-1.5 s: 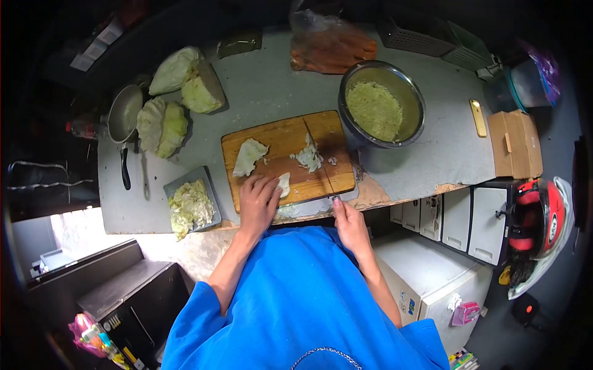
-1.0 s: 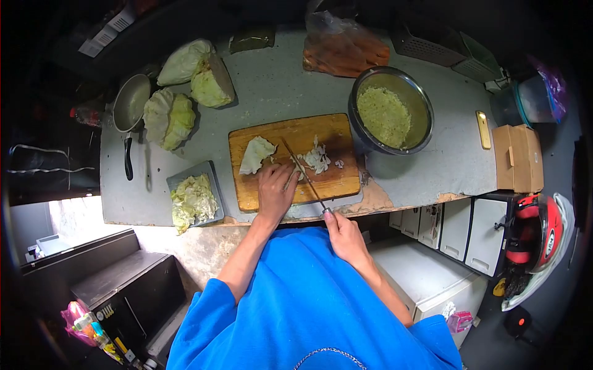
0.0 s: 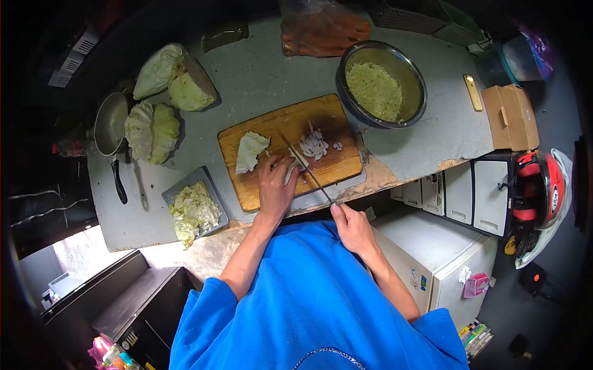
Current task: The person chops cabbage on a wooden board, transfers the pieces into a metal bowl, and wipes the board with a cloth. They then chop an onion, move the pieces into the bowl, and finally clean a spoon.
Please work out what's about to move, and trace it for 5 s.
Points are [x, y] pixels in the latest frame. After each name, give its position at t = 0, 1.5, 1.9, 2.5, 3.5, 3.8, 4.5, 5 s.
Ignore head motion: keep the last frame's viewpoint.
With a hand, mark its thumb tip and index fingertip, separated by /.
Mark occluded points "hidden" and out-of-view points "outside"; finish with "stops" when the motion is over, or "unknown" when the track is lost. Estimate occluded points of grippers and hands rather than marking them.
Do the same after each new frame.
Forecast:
kitchen knife with brown handle: [310, 174] [311, 155] [309, 173] [307, 165] [303, 171] [298, 157] [297, 157] [300, 172]
left hand: [295, 168]/[292, 161] [294, 177]/[294, 167] [293, 163]/[290, 153] [293, 166]/[290, 156] [293, 174]/[288, 160] [295, 182]/[289, 169] [292, 186]/[290, 172] [292, 176]/[287, 166]
right hand: [334, 205]/[339, 217] [329, 186]/[332, 197] [330, 205]/[333, 216] [328, 198]/[332, 209] [323, 205]/[327, 215] [317, 188]/[319, 197] [316, 188]/[319, 194] [320, 206]/[325, 213]

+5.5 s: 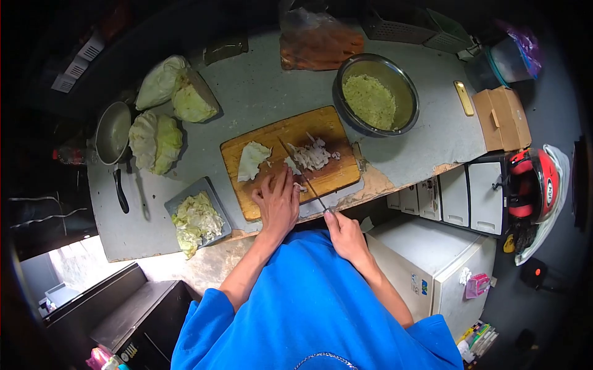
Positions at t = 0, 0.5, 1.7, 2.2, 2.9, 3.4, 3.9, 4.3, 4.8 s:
kitchen knife with brown handle: [307, 180] [296, 165] [299, 181] [304, 184] [319, 165] [305, 184] [296, 180] [292, 166] [292, 173]
larger pale green cabbage leaf piece: [252, 159] [252, 159] [252, 159] [252, 159] [252, 159] [274, 173] [278, 169] [280, 176] [284, 173]
left hand: [296, 189]/[289, 172] [295, 194]/[290, 179] [292, 185]/[290, 177] [292, 185]/[290, 178] [283, 171]/[279, 161] [276, 180]/[272, 165] [285, 178]/[283, 168] [286, 185]/[284, 176] [287, 184]/[287, 175]
right hand: [326, 213]/[330, 224] [314, 193]/[320, 202] [317, 209]/[322, 222] [323, 214]/[328, 224] [335, 198]/[337, 209] [326, 212]/[330, 222] [317, 213]/[322, 226] [309, 196]/[313, 209] [311, 203]/[316, 214]

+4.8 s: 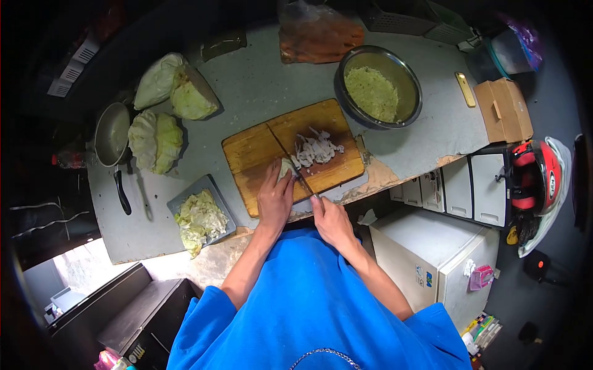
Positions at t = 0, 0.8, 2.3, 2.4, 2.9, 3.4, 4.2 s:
left hand: [291, 179]/[290, 170] [290, 186]/[287, 172] [289, 180]/[278, 165] [288, 182]/[277, 166] [287, 186]/[278, 168] [285, 186]/[279, 169] [283, 189]/[278, 172]
right hand: [315, 198]/[321, 209] [318, 196]/[322, 208] [314, 204]/[321, 217] [310, 206]/[317, 218] [313, 201]/[317, 215] [308, 210]/[314, 221] [310, 208]/[319, 221]

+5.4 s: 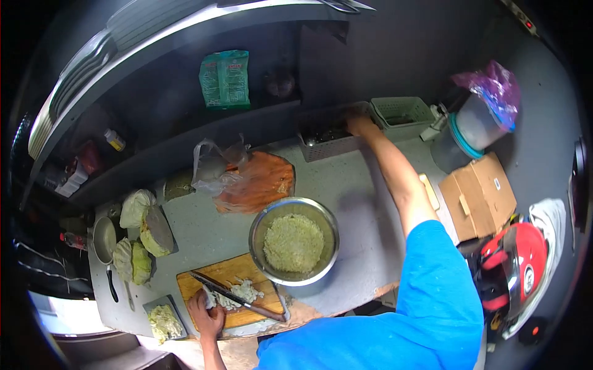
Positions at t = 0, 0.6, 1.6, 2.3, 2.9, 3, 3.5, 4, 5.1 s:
metal spoon with blue handle: hidden [342, 107] hidden [235, 307] [191, 344] [191, 349] [175, 358] outside hidden
left hand: [219, 307]/[203, 294] [218, 305]/[202, 292] [220, 312]/[203, 295] [243, 332]/[247, 326] [205, 361]/[210, 354] [207, 364]/[209, 357] [181, 369]/[183, 363] outside unknown
right hand: [343, 125]/[339, 119] [348, 112]/[346, 108] outside [234, 321]/[233, 316] [199, 351]/[199, 348] [195, 355]/[195, 353] [178, 362]/[178, 359] outside unknown

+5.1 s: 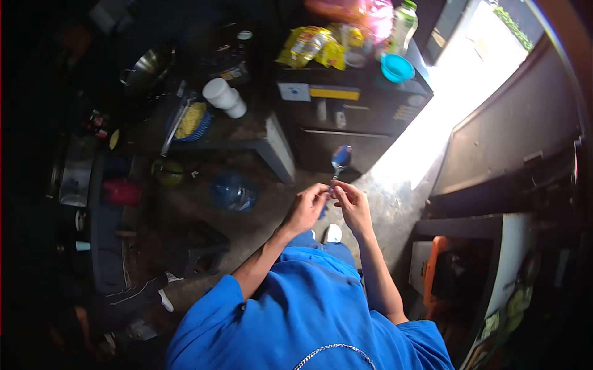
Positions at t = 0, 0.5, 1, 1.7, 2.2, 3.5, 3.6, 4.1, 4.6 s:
metal spoon with blue handle: [335, 177] [250, 130] [245, 116] hidden hidden hidden hidden hidden hidden
left hand: [327, 194]/[331, 189] [247, 137]/[249, 138] [240, 122]/[239, 121] [412, 294]/[415, 280] [451, 344]/[450, 342] [480, 362]/[484, 358] stops
right hand: [335, 189]/[331, 184] [265, 165]/[267, 167] [300, 183]/[299, 184] [423, 344]/[430, 325] [426, 361]/[429, 354] outside outside stops

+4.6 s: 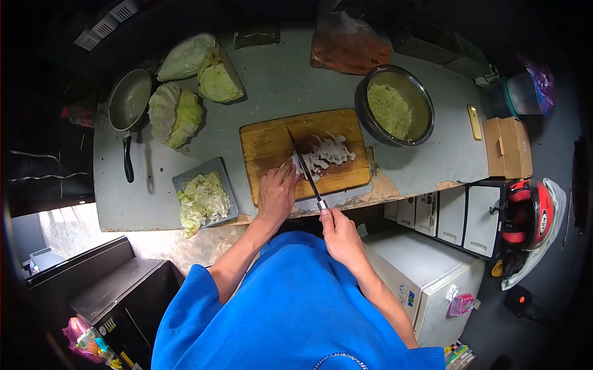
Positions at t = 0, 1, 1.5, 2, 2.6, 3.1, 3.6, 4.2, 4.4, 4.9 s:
kitchen knife with brown handle: [308, 174] [305, 171] [307, 167] [304, 170] [306, 172] [299, 165] [305, 171] [305, 166] [307, 172] [303, 173]
right hand: [325, 209]/[324, 219] [321, 208]/[326, 217] [321, 201]/[324, 211] [320, 206]/[327, 215] [321, 204]/[326, 212] [312, 196]/[320, 204] [319, 207]/[324, 217] [319, 199]/[325, 207] [322, 207]/[326, 216] [317, 205]/[326, 211]

